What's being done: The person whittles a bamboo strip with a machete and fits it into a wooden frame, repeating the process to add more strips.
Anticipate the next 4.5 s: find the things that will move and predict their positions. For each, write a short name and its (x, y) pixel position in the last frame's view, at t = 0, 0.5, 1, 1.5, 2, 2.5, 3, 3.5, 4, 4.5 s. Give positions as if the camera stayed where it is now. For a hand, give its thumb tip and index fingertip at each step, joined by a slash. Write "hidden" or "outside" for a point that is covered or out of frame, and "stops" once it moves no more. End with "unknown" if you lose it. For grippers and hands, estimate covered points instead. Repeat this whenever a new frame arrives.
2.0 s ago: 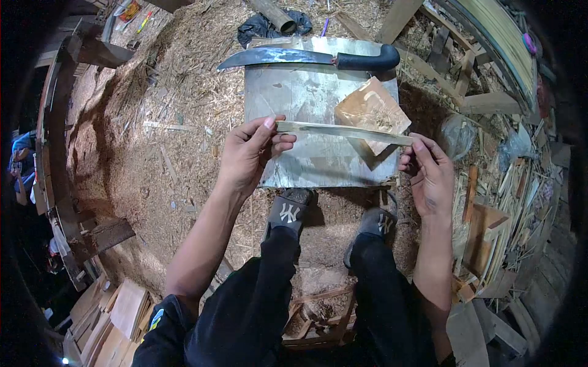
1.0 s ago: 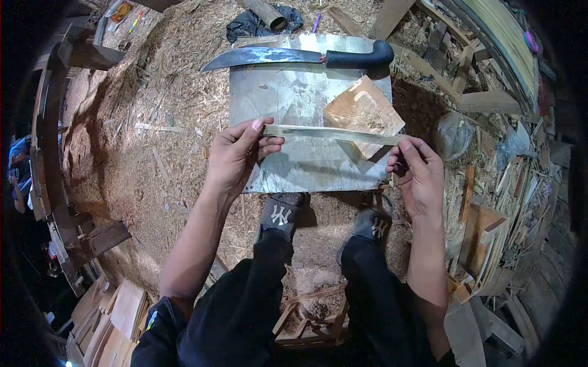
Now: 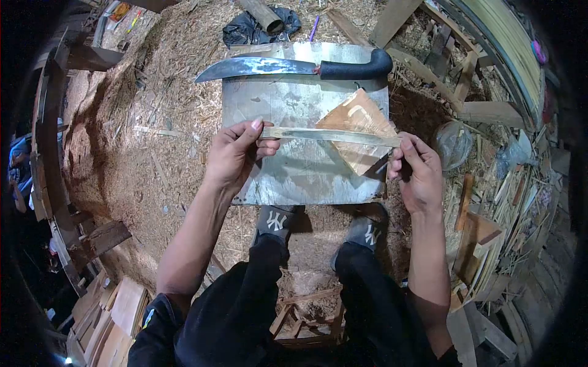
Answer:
thin bamboo strip: (331, 135) (334, 131) (335, 131) (336, 131) (342, 128) (353, 123) (505, 85) hidden hidden hidden
left hand: (255, 116)/(267, 122) (257, 114)/(271, 119) (263, 117)/(268, 115) (261, 117)/(268, 119) (270, 117)/(273, 114) (282, 104)/(285, 101) outside unknown
right hand: (407, 136)/(398, 136) (411, 136)/(400, 135) (406, 138)/(400, 132) (410, 138)/(403, 133) (416, 139)/(409, 133) (421, 135)/(415, 130) (553, 153)/(543, 132) unknown

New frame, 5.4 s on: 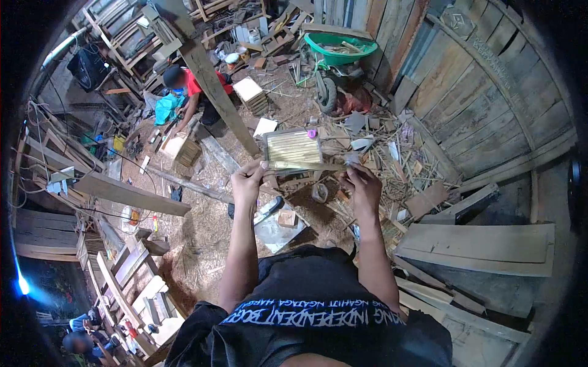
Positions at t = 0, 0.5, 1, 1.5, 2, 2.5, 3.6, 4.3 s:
thin bamboo strip: (306, 166) (303, 171) (302, 171) (290, 174) (285, 179) (289, 183) (378, 155) (386, 166)
left hand: (264, 162)/(265, 160) (264, 166)/(262, 165) (265, 166)/(263, 169) (252, 167)/(254, 169) (248, 172)/(248, 174) (249, 172)/(251, 174) (346, 140)/(345, 141) (362, 147)/(362, 148)
right hand: (351, 168)/(351, 163) (345, 171)/(346, 166) (341, 170)/(342, 168) (332, 170)/(332, 167) (324, 178)/(325, 177) (330, 181)/(331, 177) (411, 164)/(406, 164) (410, 180)/(407, 179)

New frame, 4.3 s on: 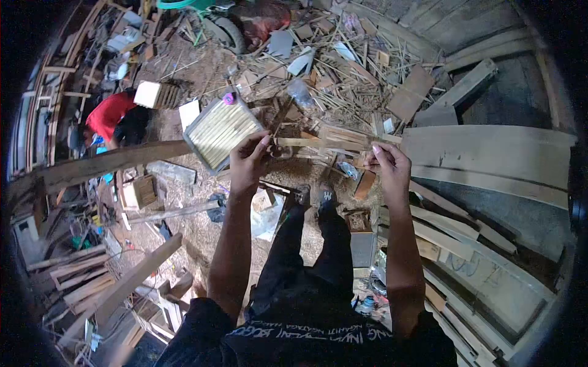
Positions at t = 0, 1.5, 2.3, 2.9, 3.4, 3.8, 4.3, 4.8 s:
thin bamboo strip: (322, 143) (311, 142) (313, 159) stops
left hand: (264, 136)/(268, 132) (290, 141)/(290, 139) (293, 154)/(295, 153) stops
right hand: (377, 146)/(372, 142) (330, 144)/(330, 142) (329, 163)/(328, 161) (330, 161)/(328, 164) (331, 160)/(330, 158) stops

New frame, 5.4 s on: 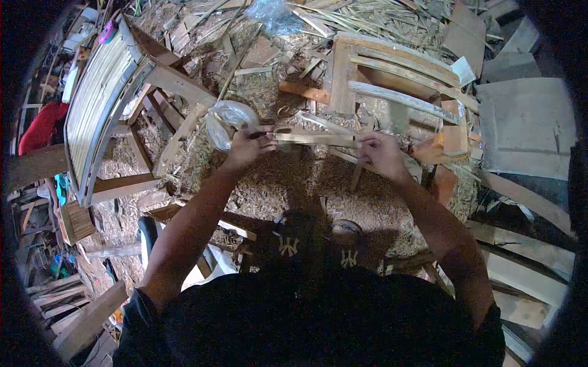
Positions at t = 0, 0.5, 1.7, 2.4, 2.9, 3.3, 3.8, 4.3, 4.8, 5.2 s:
thin bamboo strip: (316, 139) (308, 140) (315, 146) (314, 149) (316, 145) (305, 130) stops
left hand: (269, 132)/(272, 127) (268, 142)/(264, 135) (275, 142)/(276, 136) (275, 145)/(275, 135) (277, 141)/(275, 132) (275, 123)/(270, 113) (265, 76)/(264, 77) (288, 40)/(288, 39) (301, 38)/(299, 32) (301, 45)/(298, 34)
right hand: (359, 143)/(357, 138) (346, 142)/(347, 130) (355, 148)/(354, 144) (354, 154)/(354, 144) (355, 151)/(357, 143) (366, 135)/(366, 132) (446, 93)/(439, 82) (447, 35)/(443, 35) (420, 28)/(420, 31) (393, 30)/(394, 30)

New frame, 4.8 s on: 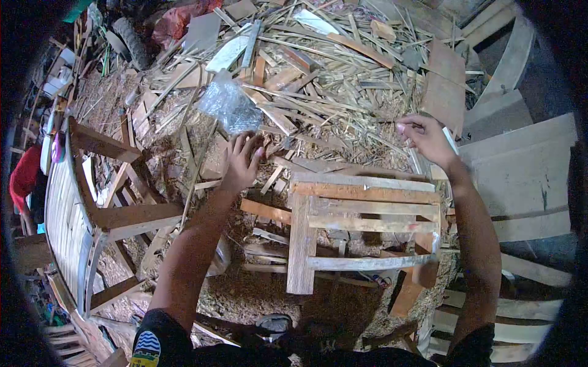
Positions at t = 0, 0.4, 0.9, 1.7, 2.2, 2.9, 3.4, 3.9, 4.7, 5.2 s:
pale yellow bamboo strip: hidden hidden (321, 96) (323, 91) (334, 95) (340, 92) (409, 128) (464, 190) (388, 254) (387, 249)
left hand: (259, 147)/(256, 135) (260, 154)/(256, 138) (261, 157)/(257, 133) (262, 155)/(256, 135) (263, 155)/(257, 136) (262, 156)/(257, 137) (233, 138)/(232, 132) (224, 168)/(228, 160) (303, 251)/(301, 238) (316, 247)/(309, 234)
right hand: (400, 125)/(399, 123) (366, 127)/(367, 122) (341, 99)/(339, 90) (347, 103)/(343, 95) (356, 94)/(355, 85) (380, 87)/(386, 83) (471, 149)/(464, 141) (512, 212)/(508, 201) (455, 238)/(453, 234) (447, 237)/(446, 235)

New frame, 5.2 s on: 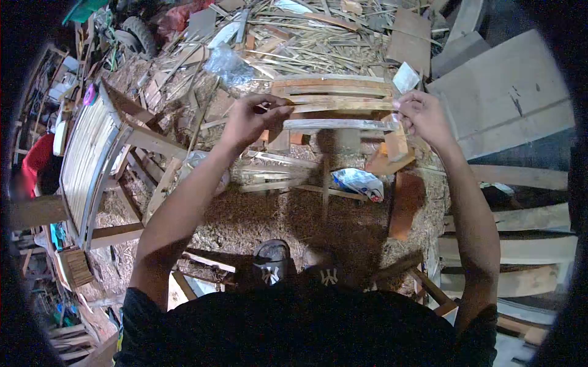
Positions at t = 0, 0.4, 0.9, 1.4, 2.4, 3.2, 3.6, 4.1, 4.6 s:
pale yellow bamboo strip: (343, 106) (344, 111) (343, 111) (341, 109) (333, 104) (278, 88) (224, 101) (174, 133) (127, 159)
left hand: (286, 106)/(282, 105) (289, 107)/(285, 110) (290, 109)/(283, 109) (284, 105)/(280, 104) (275, 104)/(274, 103) (210, 94)/(214, 90) (162, 122)/(169, 117) (126, 161)/(131, 148) (91, 202)/(95, 188)
right hand: (397, 99)/(399, 103) (402, 103)/(407, 106) (404, 112)/(401, 106) (400, 112)/(398, 105) (394, 108)/(395, 103) (354, 88)/(351, 82) (296, 84)/(287, 74) (228, 107)/(221, 95) (175, 118)/(169, 109)

